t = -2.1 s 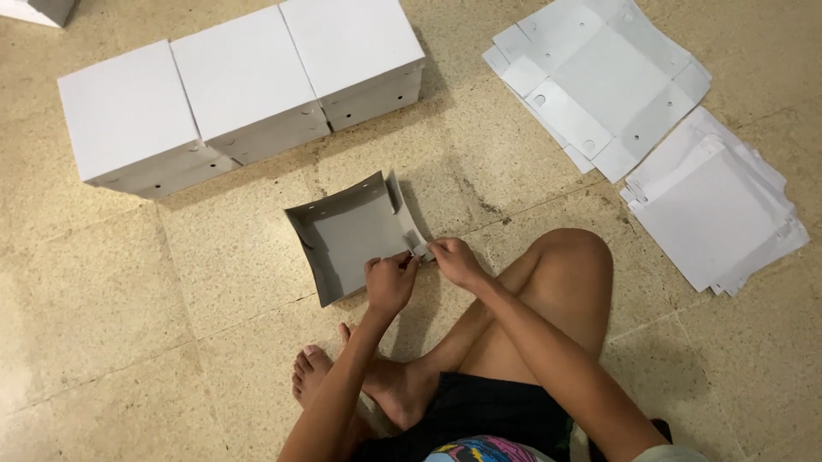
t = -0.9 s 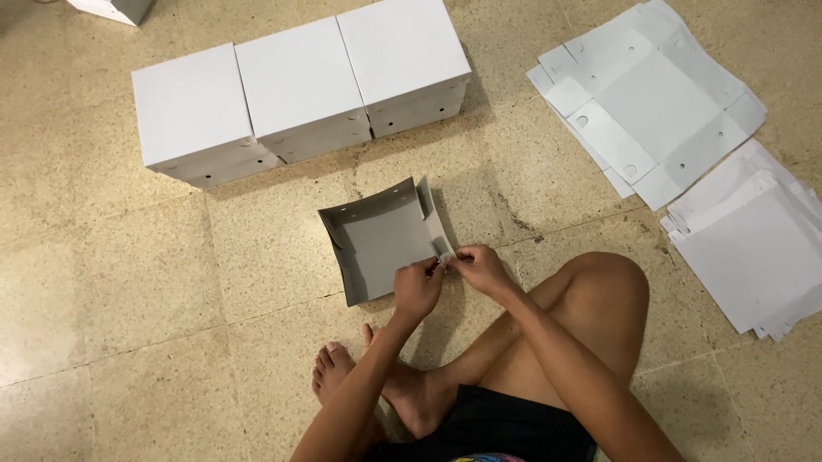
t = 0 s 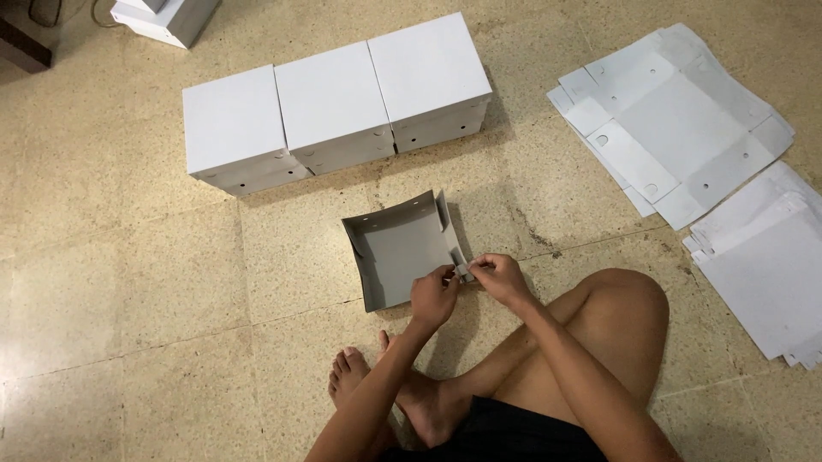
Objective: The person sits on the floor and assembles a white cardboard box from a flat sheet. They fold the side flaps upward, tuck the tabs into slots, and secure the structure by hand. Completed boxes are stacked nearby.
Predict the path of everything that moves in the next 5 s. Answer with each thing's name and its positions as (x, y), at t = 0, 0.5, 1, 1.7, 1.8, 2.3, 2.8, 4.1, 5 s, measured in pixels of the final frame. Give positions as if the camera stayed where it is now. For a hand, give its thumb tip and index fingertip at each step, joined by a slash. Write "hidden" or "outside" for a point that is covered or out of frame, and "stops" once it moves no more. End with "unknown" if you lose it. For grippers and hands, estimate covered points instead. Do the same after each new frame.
white cardboard box with gray interior: (402, 250) (405, 250) (401, 252) (415, 269) (417, 270) (419, 270) (419, 252) (420, 269) (416, 272)
left hand: (455, 275)/(453, 268) (459, 275)/(456, 268) (455, 275)/(451, 265) (467, 285)/(450, 293) (465, 265)/(447, 261) (472, 256)/(472, 252) stops
right hand: (470, 264)/(469, 266) (470, 265)/(469, 269) (467, 275)/(461, 273) (475, 269)/(483, 241) (476, 266)/(485, 239) (474, 251)/(472, 251) (484, 248)/(483, 252) (484, 251)/(489, 265) (482, 251)/(488, 270)

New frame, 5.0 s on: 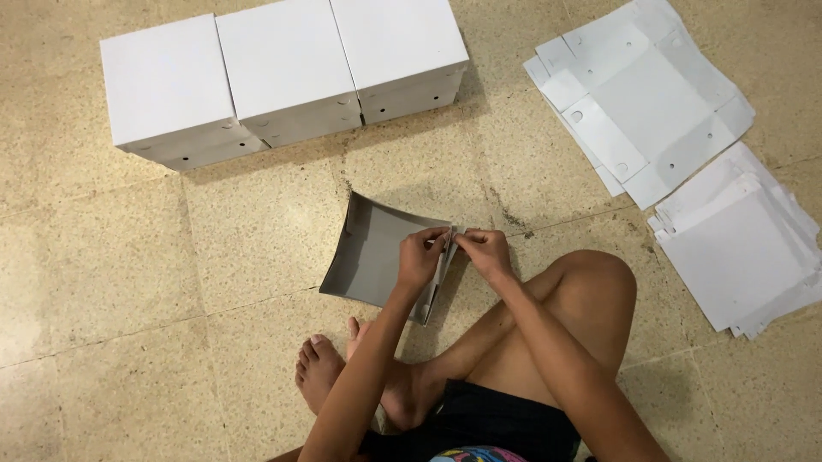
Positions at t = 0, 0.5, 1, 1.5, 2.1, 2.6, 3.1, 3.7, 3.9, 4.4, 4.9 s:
white cardboard box with gray interior: (387, 255) (380, 260) (374, 265) (378, 265) (374, 249) (387, 215) (402, 207) stops
left hand: (443, 233)/(447, 228) (438, 230)/(442, 222) (434, 234)/(437, 230) (434, 239)/(438, 244) (417, 272)/(421, 257) (373, 274)/(378, 277) (377, 272)/(383, 265) (381, 262)/(355, 232) (382, 263)/(365, 233) stops
right hand: (455, 232)/(461, 252) (446, 233)/(447, 233) (442, 243)/(444, 234) (443, 257)/(445, 222) (443, 264)/(439, 254) (439, 256)/(440, 251) (449, 245)/(451, 241) (440, 249)/(449, 213) (438, 247)/(441, 216) (440, 246)/(447, 213) (438, 247)/(452, 207)

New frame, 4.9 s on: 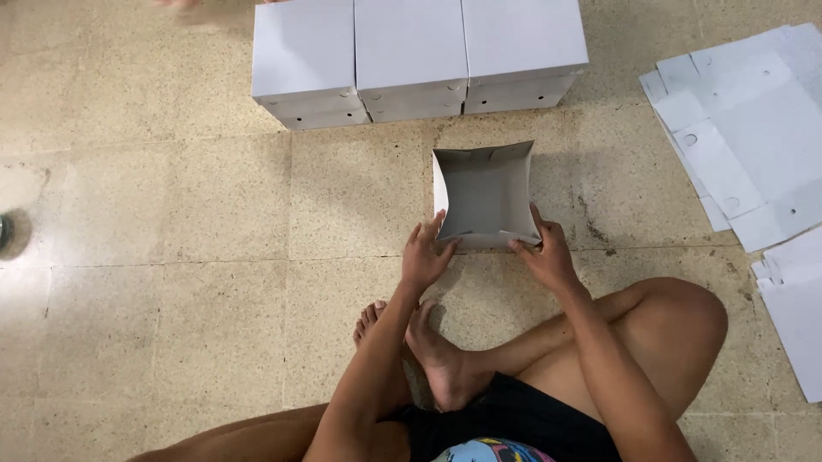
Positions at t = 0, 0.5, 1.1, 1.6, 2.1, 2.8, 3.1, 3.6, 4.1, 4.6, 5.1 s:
white cardboard box with gray interior: (484, 196) (485, 199) (485, 203) (484, 204) (486, 201) (485, 206) (482, 195) (467, 184) (459, 187) (478, 199) (480, 205)
left hand: (458, 240)/(443, 210) (459, 233)/(451, 213) (455, 240)/(449, 216) (452, 243)/(445, 212) (457, 242)/(447, 214) (457, 236)/(453, 216) (449, 232)/(427, 205) (452, 223)/(418, 221) (471, 220)/(422, 214) (452, 228)/(431, 207) (453, 240)/(454, 217)
right hand: (513, 239)/(535, 203) (513, 237)/(524, 206) (517, 238)/(523, 211) (521, 237)/(524, 214) (522, 236)/(528, 217) (521, 236)/(526, 219) (523, 242)/(553, 214) (528, 243)/(517, 241) (506, 267)/(492, 259) (515, 247)/(538, 213) (514, 239)/(522, 217)

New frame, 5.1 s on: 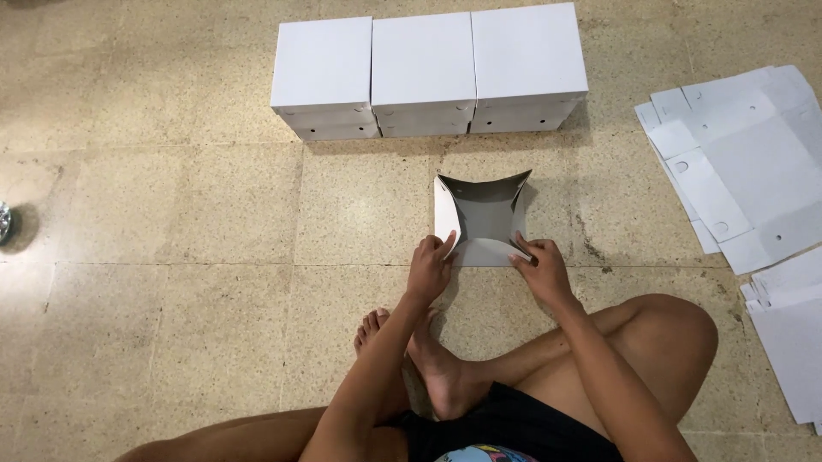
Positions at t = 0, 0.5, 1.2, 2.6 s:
white cardboard box with gray interior: (483, 219) (467, 215) (328, 168) (533, 167)
left hand: (453, 255)/(455, 233) (478, 268)/(473, 257) (515, 305)/(510, 296) (740, 326)/(747, 320)
right hand: (512, 256)/(520, 236) (509, 257)/(523, 239) (395, 219)/(407, 191) (773, 382)/(778, 384)

